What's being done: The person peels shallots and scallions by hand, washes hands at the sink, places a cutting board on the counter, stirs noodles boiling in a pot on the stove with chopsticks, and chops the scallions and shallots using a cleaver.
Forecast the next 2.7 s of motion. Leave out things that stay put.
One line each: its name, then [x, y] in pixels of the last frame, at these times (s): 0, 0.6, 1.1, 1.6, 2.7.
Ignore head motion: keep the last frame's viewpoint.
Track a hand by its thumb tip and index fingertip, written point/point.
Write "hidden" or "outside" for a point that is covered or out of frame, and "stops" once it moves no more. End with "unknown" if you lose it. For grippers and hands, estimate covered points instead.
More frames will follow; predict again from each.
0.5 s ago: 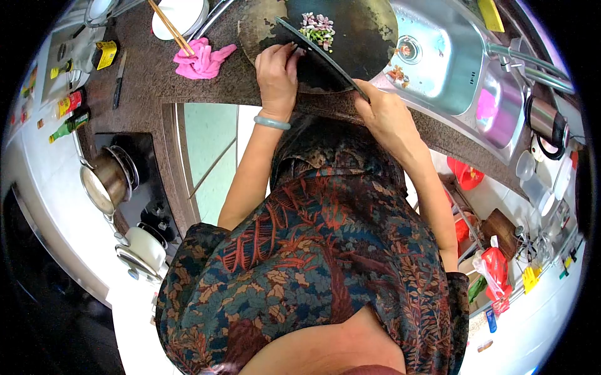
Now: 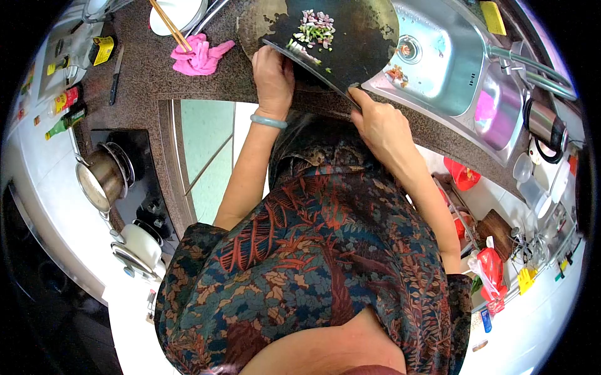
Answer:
dark steel cleaver: [311, 70] [334, 57] [317, 59] [319, 62] [319, 67]
left hand: [285, 60]/[287, 47] [295, 50]/[292, 46] [292, 45]/[291, 40] [286, 56]/[282, 51] [288, 56]/[286, 51]
right hand: [353, 113]/[355, 93] [366, 104]/[362, 91] [353, 101]/[355, 88] [362, 109]/[361, 95] [360, 111]/[360, 98]

